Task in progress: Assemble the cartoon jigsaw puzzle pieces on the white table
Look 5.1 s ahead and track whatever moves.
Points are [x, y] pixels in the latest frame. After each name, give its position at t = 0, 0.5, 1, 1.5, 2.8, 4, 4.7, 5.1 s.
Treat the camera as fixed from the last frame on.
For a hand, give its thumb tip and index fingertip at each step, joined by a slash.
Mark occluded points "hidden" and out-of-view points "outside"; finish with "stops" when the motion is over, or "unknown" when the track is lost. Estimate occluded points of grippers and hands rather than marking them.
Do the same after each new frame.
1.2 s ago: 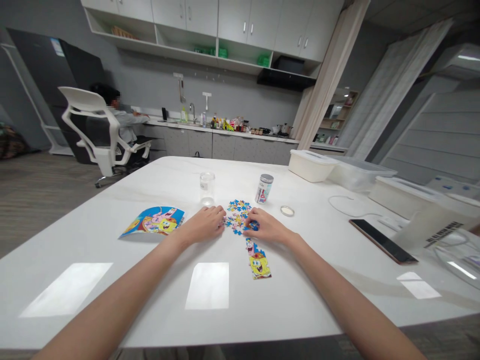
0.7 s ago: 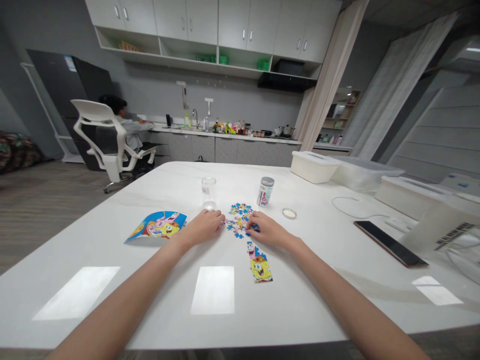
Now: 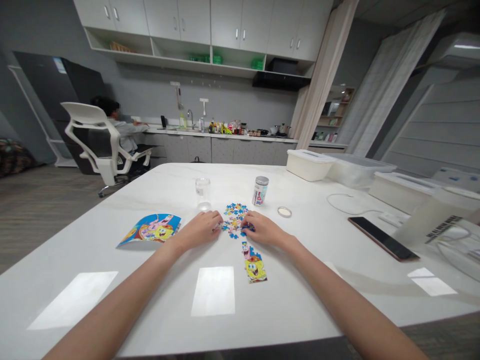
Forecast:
left hand: [218, 228]/[221, 226] [218, 226]/[220, 228] [218, 225]/[219, 228] [219, 224]/[221, 224] [228, 226]/[231, 214] [230, 231]/[233, 226] stops
right hand: [246, 229]/[242, 229] [255, 221]/[249, 220] [264, 216]/[257, 216] [262, 217]/[258, 218] [254, 216]/[251, 216] [253, 219]/[252, 217] [249, 221]/[245, 218] [250, 220]/[245, 219]

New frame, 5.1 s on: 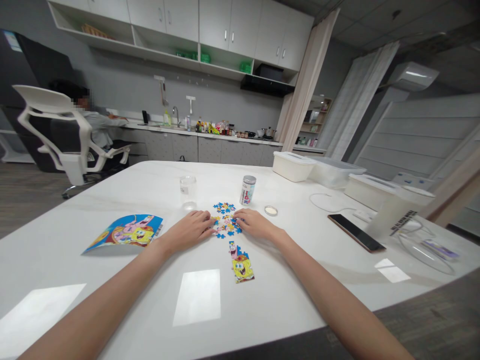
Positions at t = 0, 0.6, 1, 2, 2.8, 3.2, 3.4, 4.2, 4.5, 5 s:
blue jigsaw piece: hidden hidden hidden [235, 215] [242, 206] [247, 212] stops
left hand: [216, 231]/[216, 226] [216, 232]/[217, 225] [217, 232]/[216, 226] [216, 232]/[214, 226] [215, 231]/[219, 222] [210, 225]/[207, 218] [213, 230]/[213, 222] [217, 232]/[216, 224] stops
right hand: [237, 221]/[232, 220] [240, 221]/[234, 220] [240, 221]/[234, 222] [242, 216]/[235, 217] [247, 212]/[241, 208] [251, 214]/[246, 208] [252, 215]/[246, 210] [246, 216]/[241, 217] [245, 216]/[241, 215] [234, 208]/[227, 205]

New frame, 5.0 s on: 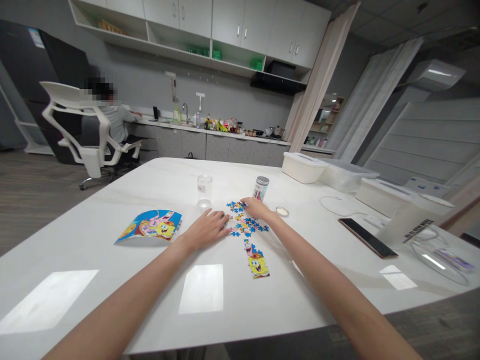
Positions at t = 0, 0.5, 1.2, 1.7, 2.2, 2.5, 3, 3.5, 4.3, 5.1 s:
blue and pink jigsaw piece: [242, 203] [244, 204] [252, 215] [246, 217] [245, 220] [244, 220] [246, 221] [253, 238] [252, 240] [250, 241]
left hand: [232, 230]/[231, 221] [231, 230]/[232, 220] [237, 229]/[234, 219] [243, 226]/[242, 221] [244, 225]/[240, 222] [246, 227]/[240, 223] [244, 229]/[240, 227] [246, 251]/[247, 247] stops
right hand: [246, 206]/[239, 203] [248, 209]/[244, 206] [251, 216]/[255, 209] [247, 224]/[250, 217] [246, 225]/[248, 216] [247, 225]/[248, 220] [248, 228]/[247, 223] [254, 238]/[253, 234] [251, 240]/[251, 236] [251, 243]/[250, 240]

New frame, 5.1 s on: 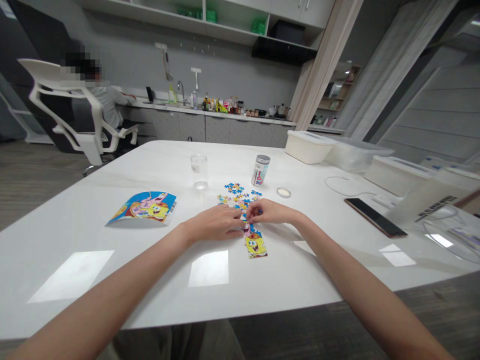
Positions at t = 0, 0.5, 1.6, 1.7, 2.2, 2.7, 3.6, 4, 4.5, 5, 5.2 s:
left hand: [244, 234]/[243, 229] [243, 233]/[245, 230] [241, 234]/[240, 226] [241, 233]/[240, 226] [240, 233]/[239, 227] [239, 234]/[239, 226] [238, 233]/[239, 225] [238, 232]/[234, 220] [216, 208]/[211, 205] [215, 211]/[216, 217] [224, 213]/[223, 214]
right hand: [248, 224]/[247, 221] [250, 232]/[246, 222] [258, 196]/[263, 200] [257, 196]/[265, 201] [269, 188]/[261, 183] [260, 188]/[266, 192] [265, 198]/[263, 196] [266, 195]/[262, 195] [267, 197]/[263, 198] [264, 197]/[261, 200] [261, 201]/[257, 201]

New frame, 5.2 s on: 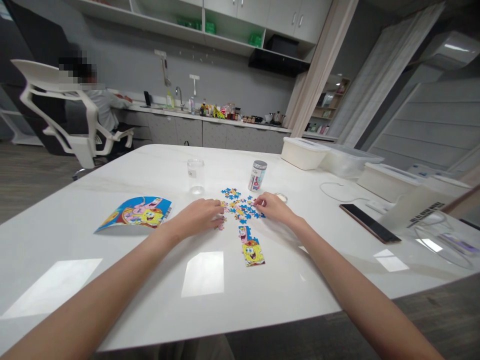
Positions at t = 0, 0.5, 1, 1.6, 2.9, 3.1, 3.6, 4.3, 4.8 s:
left hand: [221, 219]/[219, 220] [218, 218]/[217, 222] [219, 220]/[219, 222] [219, 220]/[219, 221] [208, 211]/[213, 209] stops
right hand: [259, 206]/[255, 206] [257, 208]/[250, 205] [250, 209]/[246, 208] [255, 210]/[252, 211] [257, 208]/[250, 208] [254, 207]/[248, 206] [253, 212]/[248, 210] [253, 212]/[249, 211] [249, 214]/[248, 216]

